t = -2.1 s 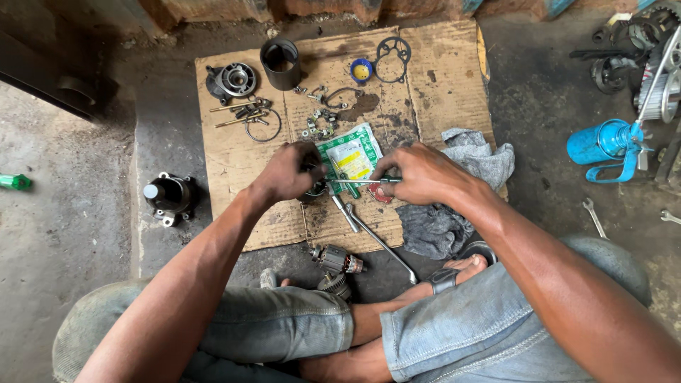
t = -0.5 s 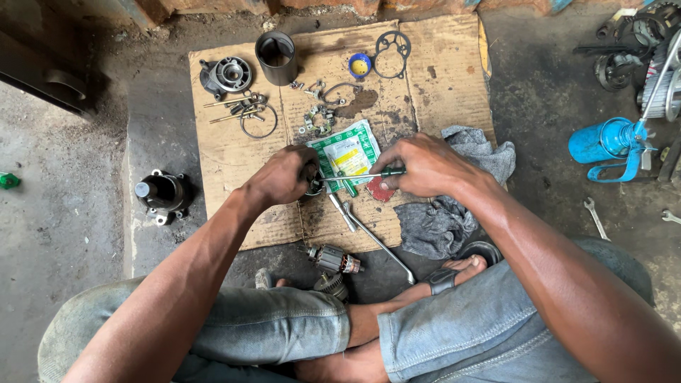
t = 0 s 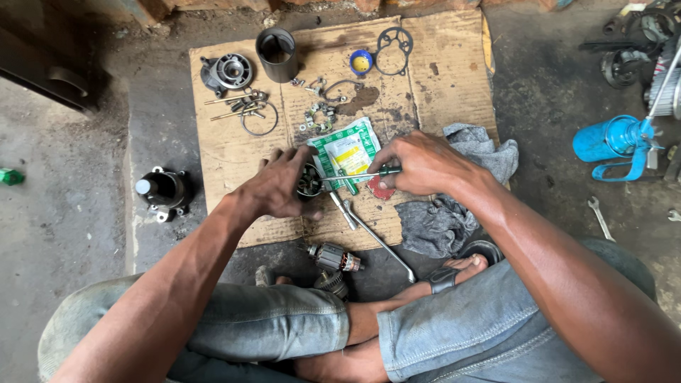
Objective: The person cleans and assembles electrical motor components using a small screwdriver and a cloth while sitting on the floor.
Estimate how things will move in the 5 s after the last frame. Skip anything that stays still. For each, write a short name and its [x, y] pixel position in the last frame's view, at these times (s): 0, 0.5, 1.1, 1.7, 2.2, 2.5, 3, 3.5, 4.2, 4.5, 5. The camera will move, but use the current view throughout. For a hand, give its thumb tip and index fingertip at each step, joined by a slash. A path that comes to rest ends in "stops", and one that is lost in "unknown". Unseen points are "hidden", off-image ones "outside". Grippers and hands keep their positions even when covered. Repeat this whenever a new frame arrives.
long screwdriver with dark green handle: [366, 174] [359, 176] [351, 181] [352, 177] [357, 169] [352, 168] [356, 168] [361, 173] [353, 169] stops
left hand: [319, 215]/[314, 142] [291, 195]/[308, 148] [300, 199]/[312, 169] [301, 188]/[313, 160] [310, 191]/[309, 164] [315, 191]/[311, 166] [315, 189]/[312, 165] [314, 192]/[316, 163] [318, 197]/[320, 169] [320, 195]/[319, 171] [316, 191]/[314, 166]
right hand: [383, 190]/[373, 172] [376, 191]/[364, 174] [366, 189]/[362, 183] [364, 188]/[360, 168] [376, 179]/[366, 161] [371, 183]/[361, 168] [374, 180]/[369, 168] [371, 184]/[373, 175] [386, 180]/[378, 180] [355, 177]/[357, 172] [378, 178]/[368, 168]

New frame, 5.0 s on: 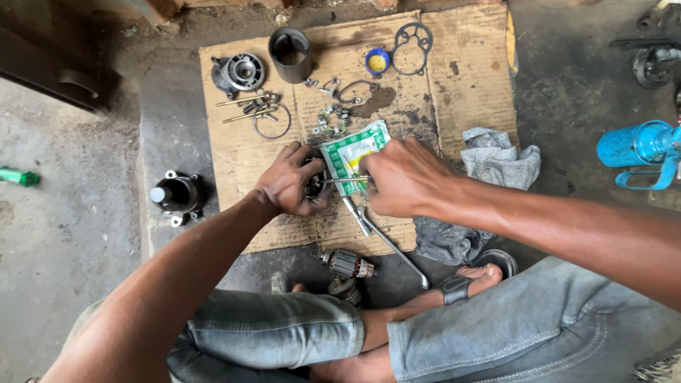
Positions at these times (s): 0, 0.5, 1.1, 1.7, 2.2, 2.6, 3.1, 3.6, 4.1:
round metal motor end cap with brush holder: [314, 182] [312, 180] [314, 178] [301, 160] [329, 167] [356, 180] [350, 178] [352, 174] [353, 172]
long screwdriver with dark green handle: [365, 179] [363, 181] [367, 177] [371, 173] [430, 271] stops
left hand: [322, 194]/[321, 168] [324, 192]/[324, 175] [325, 200]/[322, 174] [306, 183]/[304, 129] [358, 197]/[329, 131] [372, 214]/[357, 147] [376, 206]/[350, 158] [375, 205]/[347, 171] [351, 184]/[330, 172]
right hand: [388, 185]/[378, 173] [388, 188]/[391, 198] [372, 187]/[377, 189] [394, 184]/[387, 170] [373, 178]/[369, 159] [363, 188]/[360, 175] [367, 176]/[365, 155] [366, 166]/[359, 137] [370, 172]/[362, 138]

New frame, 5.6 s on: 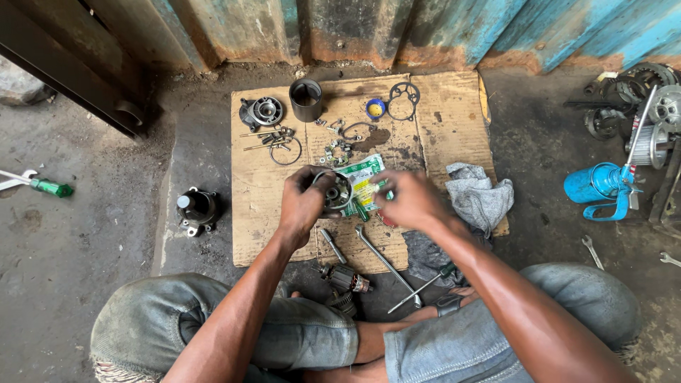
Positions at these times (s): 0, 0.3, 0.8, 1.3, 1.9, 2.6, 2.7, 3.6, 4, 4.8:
round metal motor end cap with brush holder: [333, 191] [336, 197] [340, 184] [350, 185] [358, 191] [365, 197] [364, 196] [363, 185] stops
small screwdriver with bright green handle: [358, 206] [360, 205] [374, 175] [407, 151] [384, 165] [380, 177] [382, 175] [392, 166] stops
left hand: [331, 175]/[335, 175] [332, 185]/[332, 179] [350, 213]/[342, 168] [363, 210]/[352, 167] [369, 218]/[363, 176] [372, 227]/[362, 174] [373, 225]/[367, 178] [376, 214]/[364, 169] stops
right hand: [376, 197]/[371, 182] [363, 220]/[372, 209] [372, 183]/[366, 175] [404, 141]/[401, 146] [370, 174]/[374, 165] [377, 181]/[371, 177] [379, 179]/[373, 176] [382, 169]/[389, 159] [379, 169]/[386, 160] [378, 169]/[384, 157]

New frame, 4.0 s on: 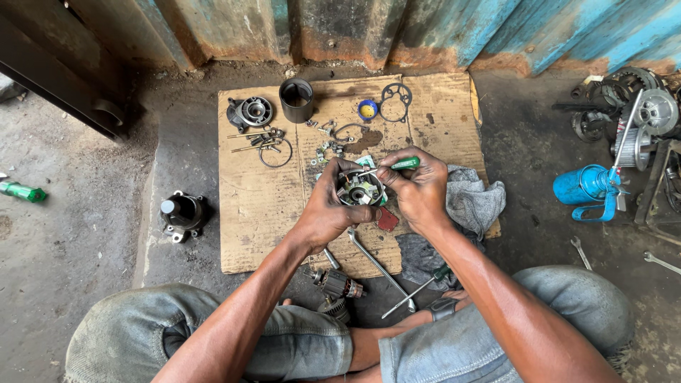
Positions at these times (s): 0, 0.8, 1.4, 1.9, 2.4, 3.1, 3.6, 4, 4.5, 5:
left hand: [374, 215]/[361, 174] [375, 217]/[362, 172] [378, 216]/[365, 171] [378, 216]/[363, 170] [380, 218]/[363, 172] [377, 209]/[363, 171] [352, 183]/[362, 174] [349, 180]/[358, 171] [356, 201]/[354, 158] [371, 218]/[345, 165]

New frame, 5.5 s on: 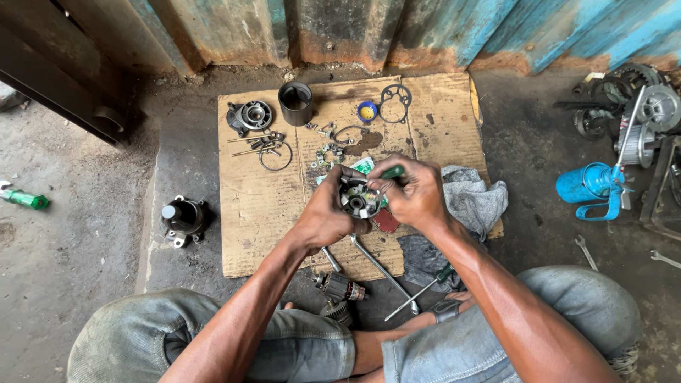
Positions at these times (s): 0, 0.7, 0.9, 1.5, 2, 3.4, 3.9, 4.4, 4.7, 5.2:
small screwdriver with bright green handle: [382, 178] [388, 173] [390, 170] [391, 170] [390, 169] [388, 166] [387, 165] [387, 165] [384, 170] [381, 180]
left hand: [362, 230]/[357, 182] [374, 223]/[357, 177] [373, 222]/[356, 175] [376, 221]/[358, 174] [376, 219]/[356, 174] [372, 218]/[355, 172] [367, 219]/[356, 172] [379, 213]/[335, 173] [362, 219]/[352, 173] [368, 234]/[352, 171]
right hand: [377, 177]/[372, 175] [378, 174]/[383, 169] [379, 173]/[384, 167] [380, 172]/[386, 165] [379, 172]/[387, 164] [376, 170]/[385, 160] [377, 169]/[381, 159] [378, 167]/[381, 158] [373, 176]/[376, 167] [372, 186]/[370, 180]

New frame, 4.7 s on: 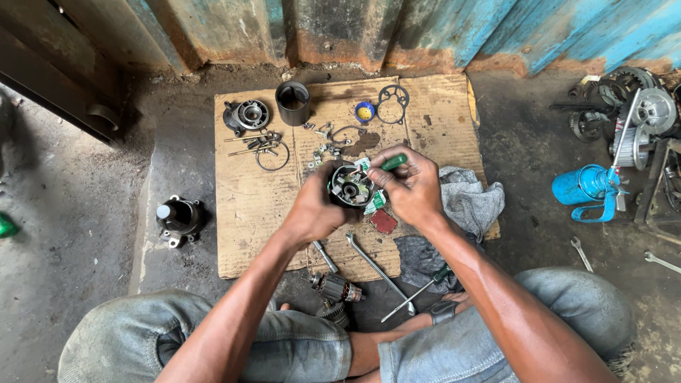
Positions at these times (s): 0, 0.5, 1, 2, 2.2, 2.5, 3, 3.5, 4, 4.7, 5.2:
left hand: [359, 218]/[350, 171] [366, 233]/[350, 169] [372, 231]/[364, 185] [378, 223]/[360, 178] [374, 221]/[359, 172] [370, 221]/[353, 167] [372, 221]/[354, 174] stops
right hand: [371, 174]/[374, 165] [370, 184]/[367, 178] [376, 173]/[381, 168] [377, 170]/[384, 167] [374, 170]/[381, 167] [374, 169]/[384, 163] [374, 169]/[384, 161] [375, 169]/[382, 161] [374, 169]/[383, 161] [372, 168]/[380, 159] [371, 169]/[377, 159]

